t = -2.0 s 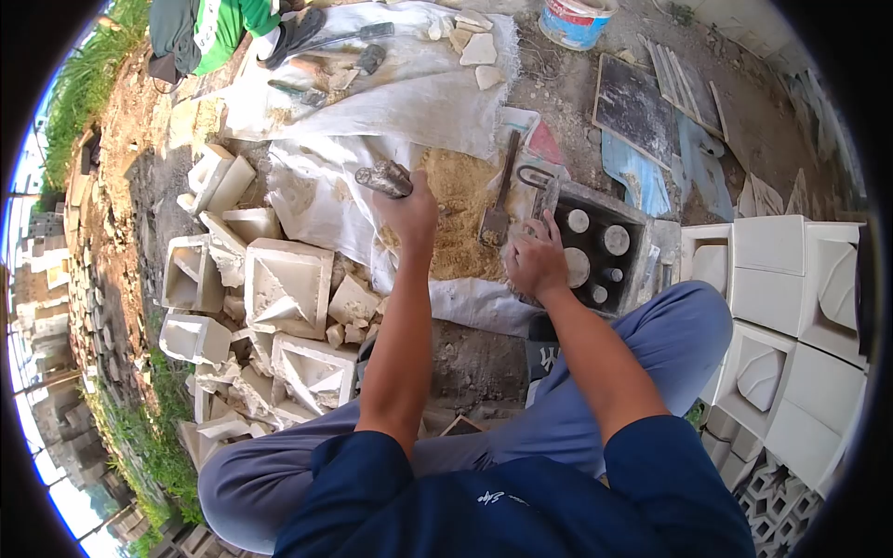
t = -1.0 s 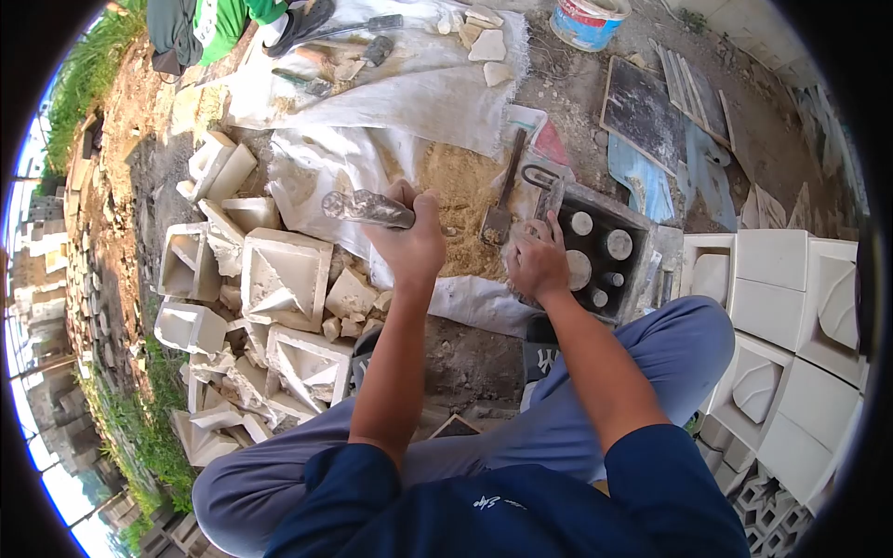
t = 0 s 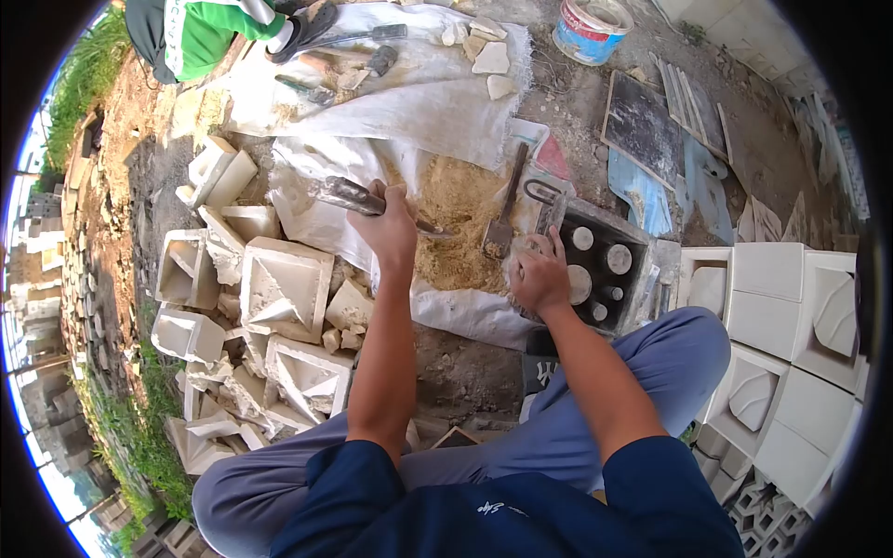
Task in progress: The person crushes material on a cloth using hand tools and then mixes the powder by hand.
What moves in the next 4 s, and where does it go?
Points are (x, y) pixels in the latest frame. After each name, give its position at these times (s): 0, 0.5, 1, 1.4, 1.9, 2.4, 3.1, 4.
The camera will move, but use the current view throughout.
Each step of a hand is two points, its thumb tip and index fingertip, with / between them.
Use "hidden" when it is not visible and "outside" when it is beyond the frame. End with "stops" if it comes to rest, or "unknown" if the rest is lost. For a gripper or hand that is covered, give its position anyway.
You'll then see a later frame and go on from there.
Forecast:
long metal chisel tool with double-bar handle: (377, 206) (359, 214) (341, 212) (347, 231) (371, 209) (351, 220) (397, 204) (399, 209)
left hand: (399, 182)/(388, 208) (403, 198)/(377, 219) (354, 175)/(363, 214) (354, 196)/(362, 228) (379, 174)/(388, 200) (363, 174)/(376, 210) (407, 175)/(410, 203) (412, 165)/(426, 197)

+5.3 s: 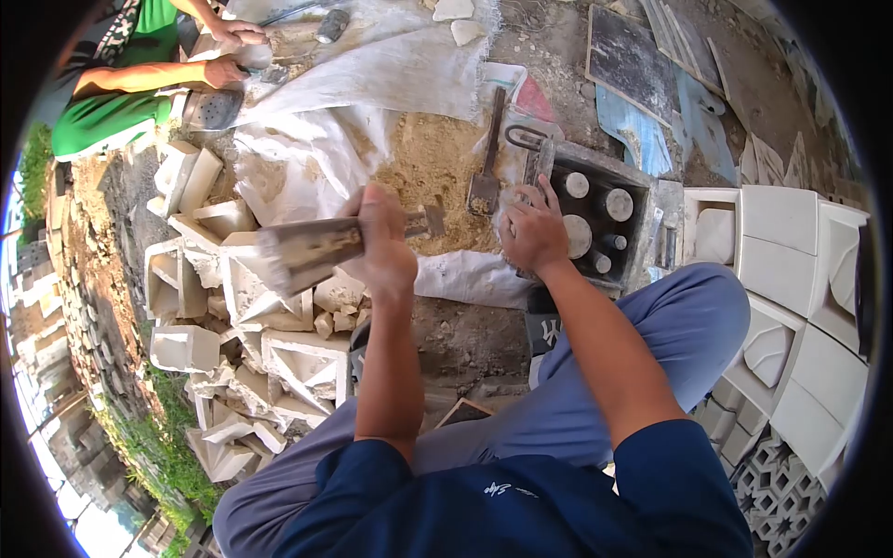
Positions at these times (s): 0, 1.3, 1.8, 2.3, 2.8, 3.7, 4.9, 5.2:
long metal chisel tool with double-bar handle: (354, 240) (352, 238) (316, 250) (321, 243) (375, 202) (368, 164) (329, 190) (332, 214)
left hand: (365, 188)/(381, 227) (352, 203)/(366, 236) (263, 332)/(317, 244) (264, 312)/(326, 238) (349, 236)/(386, 203) (329, 181)/(383, 155) (264, 229)/(340, 177) (275, 261)/(337, 205)

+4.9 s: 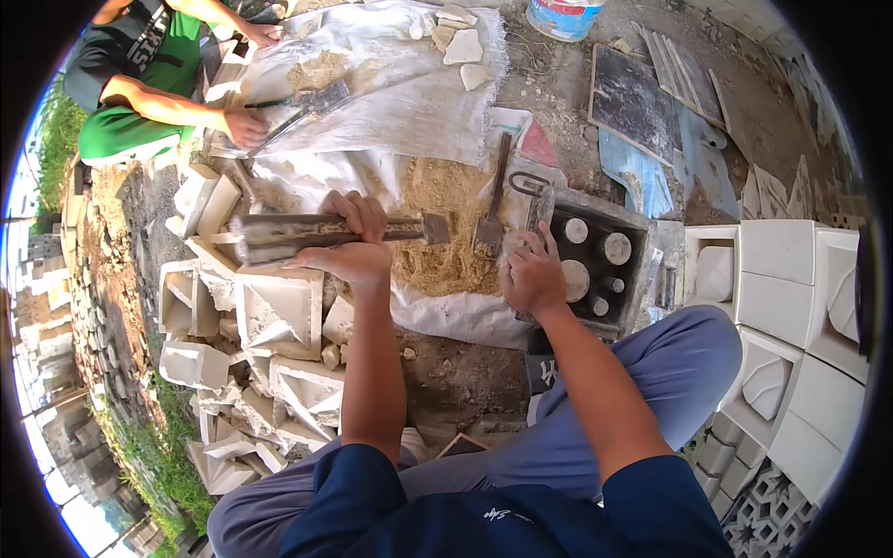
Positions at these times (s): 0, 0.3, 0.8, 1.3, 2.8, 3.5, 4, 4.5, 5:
long metal chisel tool with double-bar handle: (340, 232) (343, 253) (320, 289) (324, 261) (314, 240) stops
left hand: (281, 271)/(350, 225) (289, 299)/(347, 250) (267, 340)/(318, 284) (259, 295)/(313, 259) (383, 235)/(378, 220) (406, 229)/(403, 212) (425, 235)/(430, 226) (405, 223)/(406, 221) (404, 235)/(395, 232)
right hand: (508, 263)/(513, 263) (508, 263)/(512, 262) (508, 262)/(512, 263) (506, 265)/(510, 265) (437, 224)/(442, 216) (435, 256)/(449, 233) (417, 257)/(438, 231) (431, 214)/(437, 217) (438, 220)/(457, 212)

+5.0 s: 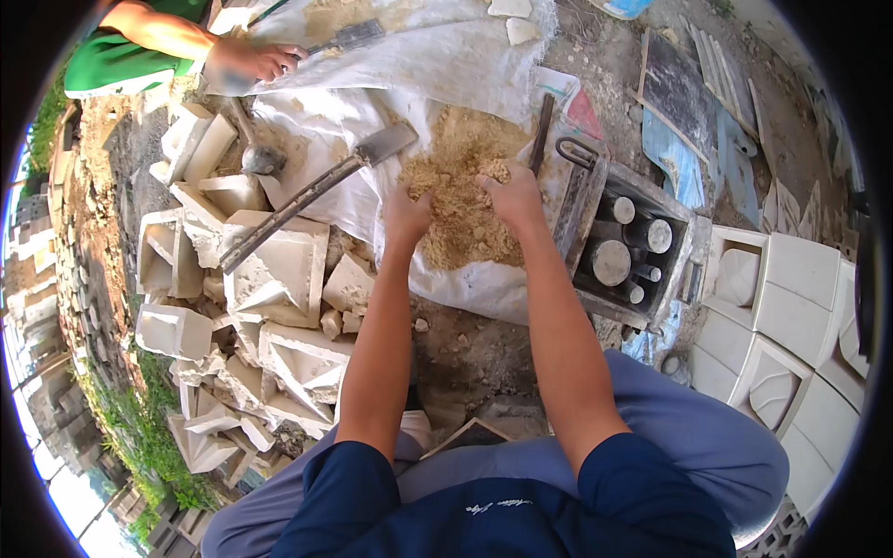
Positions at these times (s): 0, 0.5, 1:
left hand: (431, 190)/(420, 186) (446, 192)/(443, 180) (452, 199)/(445, 196)
right hand: (479, 177)/(498, 171) (471, 242)/(477, 231) (481, 216)/(488, 215)

